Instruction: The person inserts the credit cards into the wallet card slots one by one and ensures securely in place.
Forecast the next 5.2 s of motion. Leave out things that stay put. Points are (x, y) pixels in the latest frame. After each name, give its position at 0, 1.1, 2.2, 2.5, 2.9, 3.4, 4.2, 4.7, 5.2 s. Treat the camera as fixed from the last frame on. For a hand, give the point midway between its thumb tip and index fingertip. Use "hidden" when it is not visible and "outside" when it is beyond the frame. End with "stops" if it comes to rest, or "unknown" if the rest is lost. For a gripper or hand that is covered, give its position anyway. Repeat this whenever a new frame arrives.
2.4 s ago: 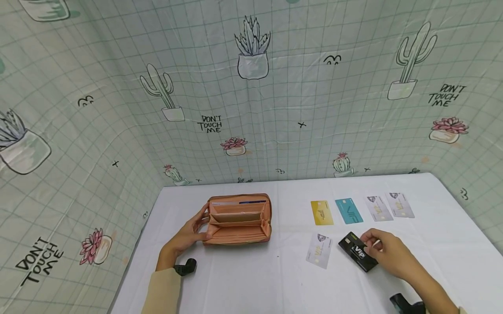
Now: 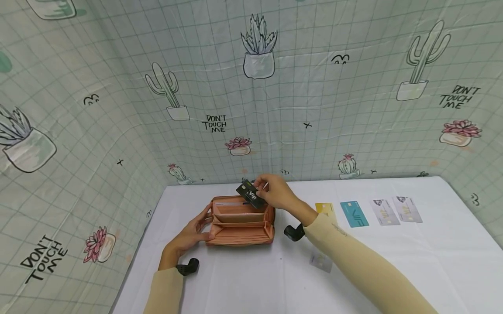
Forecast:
black VIP card: (251, 194) (235, 195) (229, 199) (228, 200) (228, 202) (228, 201) (228, 205) stops
right hand: (258, 190) (242, 190) (235, 195) (233, 195) (232, 196) (234, 195) (231, 197) stops

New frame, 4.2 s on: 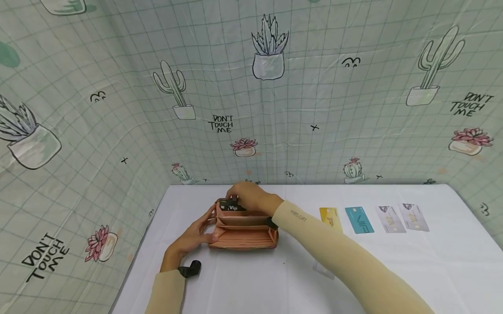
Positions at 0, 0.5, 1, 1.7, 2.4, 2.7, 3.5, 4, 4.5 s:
silver VIP card: (323, 270) (323, 270) (323, 270) (323, 270) (323, 270) (323, 270) (323, 270) (323, 270) (334, 264)
right hand: (235, 199) (235, 200) (235, 203) (236, 208) (231, 210) (248, 201) (320, 233) (332, 248) (328, 253)

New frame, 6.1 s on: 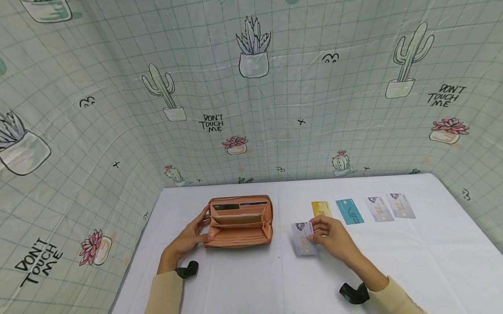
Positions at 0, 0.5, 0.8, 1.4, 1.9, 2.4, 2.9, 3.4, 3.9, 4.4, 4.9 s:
silver VIP card: (304, 239) (300, 227) (295, 220) (285, 204) (263, 192) (253, 192) (252, 194) (251, 198) (250, 201) stops
right hand: (310, 230) (305, 218) (301, 212) (288, 196) (269, 185) (257, 184) (256, 186) (252, 191) (249, 195) stops

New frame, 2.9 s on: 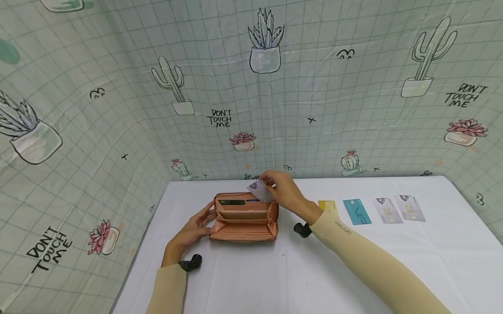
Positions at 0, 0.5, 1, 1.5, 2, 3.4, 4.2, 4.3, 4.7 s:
right hand: (263, 183) (259, 188) (256, 192) (255, 192) (255, 193) (256, 193) (262, 196) stops

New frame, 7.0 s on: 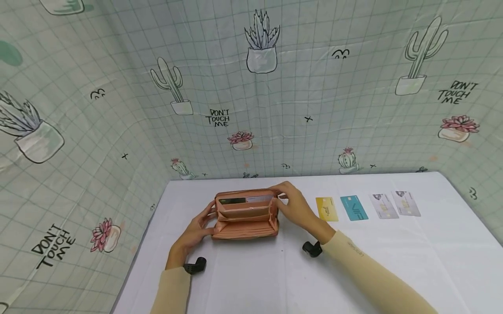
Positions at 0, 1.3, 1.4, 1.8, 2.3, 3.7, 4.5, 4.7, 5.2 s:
salmon pink zip wallet: (246, 215) (250, 211) (251, 212) (252, 212) (253, 216) (256, 219) (265, 222) (265, 222) (261, 222)
left hand: (220, 214) (220, 212) (219, 208) (226, 197) (227, 205) (239, 212) (243, 216) (243, 212) (234, 196)
right hand: (272, 195) (285, 213) (285, 213) (288, 211) (285, 217) (283, 202) (288, 217) (288, 217) (282, 212)

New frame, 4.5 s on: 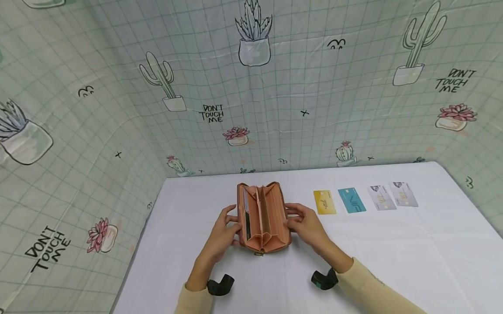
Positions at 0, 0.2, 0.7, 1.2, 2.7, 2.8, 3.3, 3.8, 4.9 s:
salmon pink zip wallet: (263, 218) (262, 218) (258, 218) (253, 217) (246, 214) (245, 213) (244, 213) stops
left hand: (240, 212) (240, 209) (231, 193) (225, 198) (222, 203) (223, 203) (221, 207) (218, 211) (217, 214)
right hand: (286, 212) (286, 212) (280, 207) (279, 206) (275, 196) (274, 195) (274, 194) (275, 196) (321, 197)

